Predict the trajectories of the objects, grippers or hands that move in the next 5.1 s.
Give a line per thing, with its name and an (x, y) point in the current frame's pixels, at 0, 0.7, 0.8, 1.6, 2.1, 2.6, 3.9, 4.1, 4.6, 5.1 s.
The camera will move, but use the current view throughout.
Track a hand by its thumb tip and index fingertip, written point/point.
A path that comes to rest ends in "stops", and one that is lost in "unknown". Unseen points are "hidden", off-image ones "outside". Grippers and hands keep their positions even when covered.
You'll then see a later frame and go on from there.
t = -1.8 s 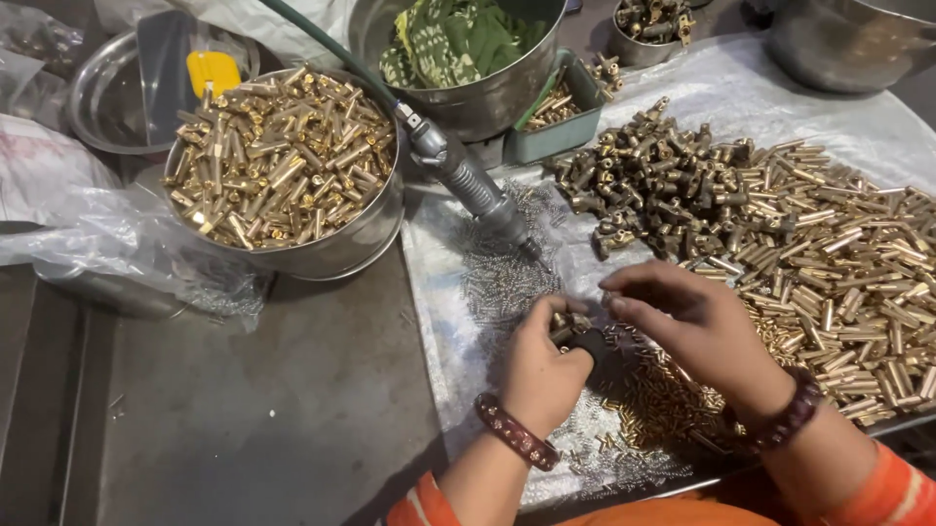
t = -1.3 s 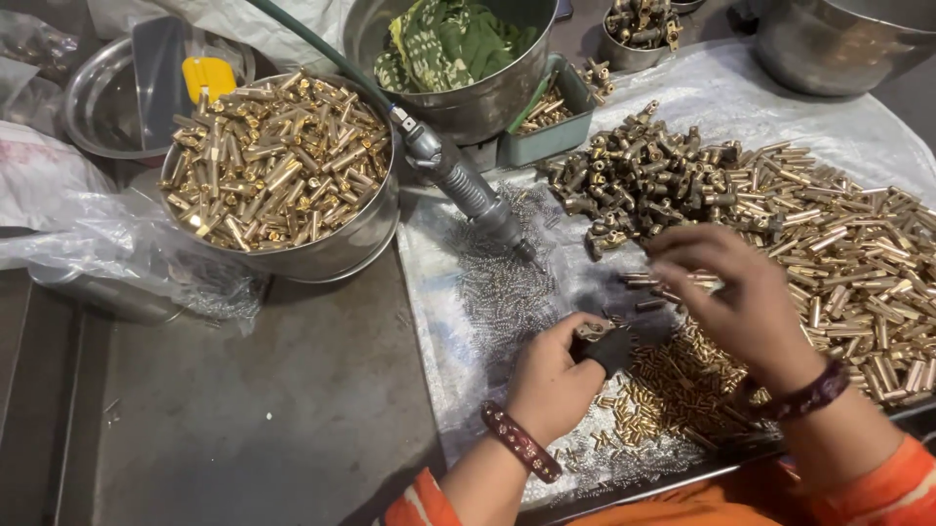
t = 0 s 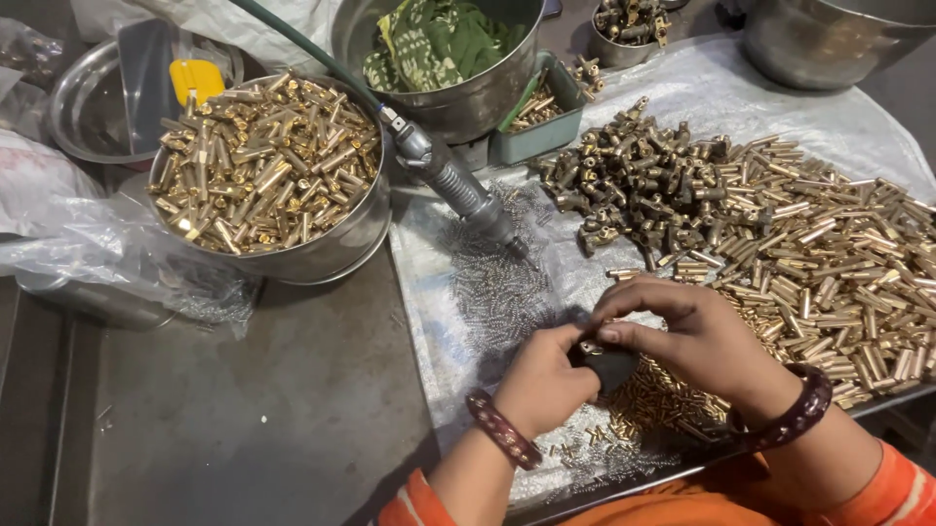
brass cross-shaped fitting: (591, 348) (562, 363) (558, 360) (564, 371) (575, 377) hidden (143, 466) stops
brass cross-shaped fitting: hidden (567, 336) (564, 334) (564, 339) (574, 341) hidden (132, 420) stops
dark brass valve fitting: hidden hidden hidden hidden hidden hidden hidden hidden (546, 301) (598, 333)
left hand: (608, 368)/(619, 340) (567, 310)/(583, 328) (563, 308)/(582, 325) (556, 296)/(586, 335) (566, 296)/(585, 331) (416, 329)/(415, 310) (524, 341)/(479, 294) (575, 365)/(558, 281) (559, 322)/(569, 287) (605, 350)/(602, 321)
right hand: (613, 329)/(600, 317) (626, 322)/(612, 300) (618, 321)/(602, 303) (612, 306)/(612, 292) (595, 342)/(597, 322) (627, 381)/(629, 355) (659, 246)/(670, 220) (673, 235)/(676, 222) (605, 302)/(595, 286) (625, 329)/(622, 310)

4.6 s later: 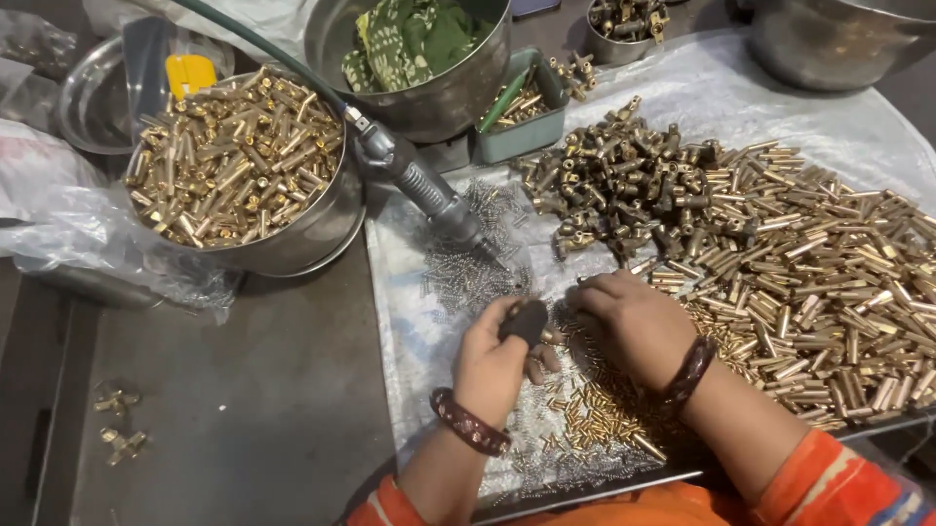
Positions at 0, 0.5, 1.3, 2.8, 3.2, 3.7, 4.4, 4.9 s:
dark brass valve fitting: (521, 314) (569, 350) (563, 351) (570, 390) (548, 355) (547, 361) (550, 367) (557, 364)
left hand: (533, 336)/(546, 300) (573, 369)/(574, 338) (580, 371)/(584, 345) (583, 371)/(590, 364) (545, 332)/(561, 343) (544, 319)/(562, 365) (544, 322)/(564, 351) (552, 327)/(566, 357)
right hand: (582, 318)/(574, 300) (594, 349)/(592, 329) (595, 298)/(607, 277) (596, 377)/(584, 354) (602, 352)/(592, 327) (605, 340)/(604, 323) (569, 375)/(570, 354) (569, 381)/(573, 360)

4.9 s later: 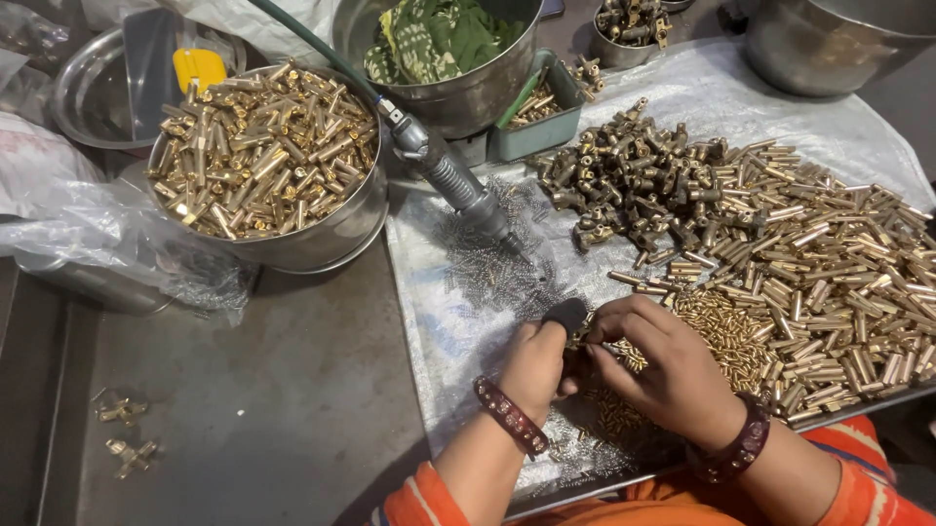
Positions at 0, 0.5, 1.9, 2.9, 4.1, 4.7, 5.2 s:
dark brass valve fitting: (576, 343) (582, 356) (571, 318) (576, 319) (574, 325) (561, 315) (576, 326)
left hand: (570, 308)/(584, 337) (575, 311)/(590, 343) (583, 339)/(585, 314) (583, 343)/(595, 313) (586, 348)/(596, 317) (578, 339)/(584, 309) (585, 349)/(596, 316)
right hand: (595, 355)/(600, 335) (599, 358)/(601, 334) (625, 283)/(622, 254) (635, 272)/(639, 252) (598, 316)/(593, 292) (664, 264)/(660, 248) (632, 305)/(640, 286)

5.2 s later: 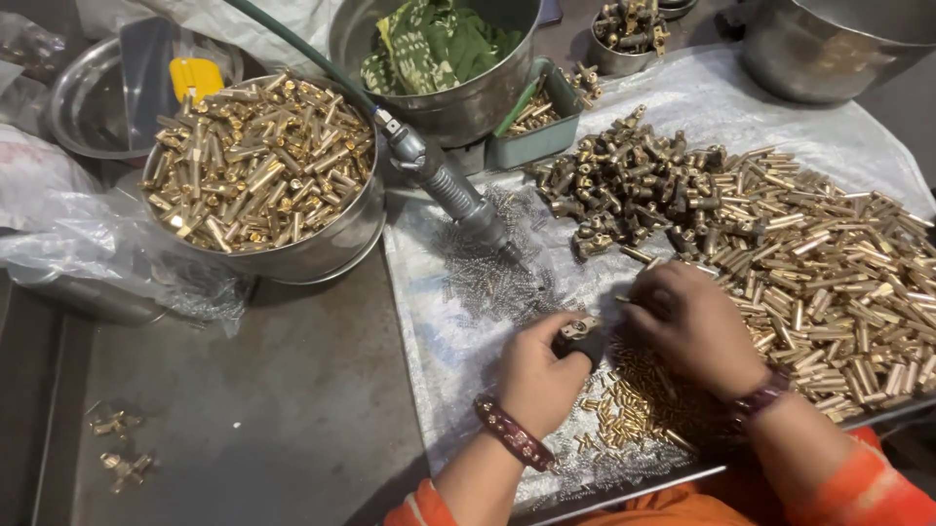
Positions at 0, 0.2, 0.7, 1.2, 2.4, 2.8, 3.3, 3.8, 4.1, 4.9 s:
dark brass valve fitting: (575, 330) (586, 337) (600, 346) (573, 345) (569, 356) (572, 360) (570, 358) (573, 353) (572, 355) (576, 361)
left hand: (584, 354)/(595, 321) (594, 359)/(601, 333) (611, 365)/(619, 354) (573, 319)/(592, 320) (567, 311)/(589, 327) (573, 314)/(592, 325) (571, 309)/(589, 329) (568, 311)/(589, 326) (566, 312)/(590, 329) (570, 305)/(590, 330)
right hand: (632, 309)/(639, 289) (635, 308)/(619, 278) (625, 335)/(614, 316) (637, 330)/(623, 308) (619, 346)/(607, 322) (640, 314)/(635, 300) (660, 332)/(650, 315) (664, 293)/(654, 280) (634, 344)/(632, 318) (606, 341)/(604, 319)

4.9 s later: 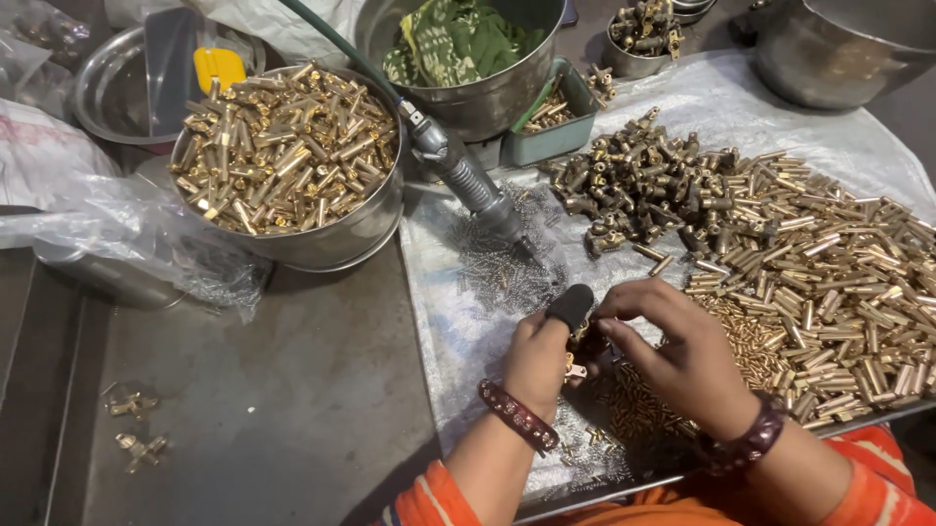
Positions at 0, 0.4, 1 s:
right hand: (609, 332)/(609, 310) (610, 339)/(608, 323) (607, 350)/(611, 332)

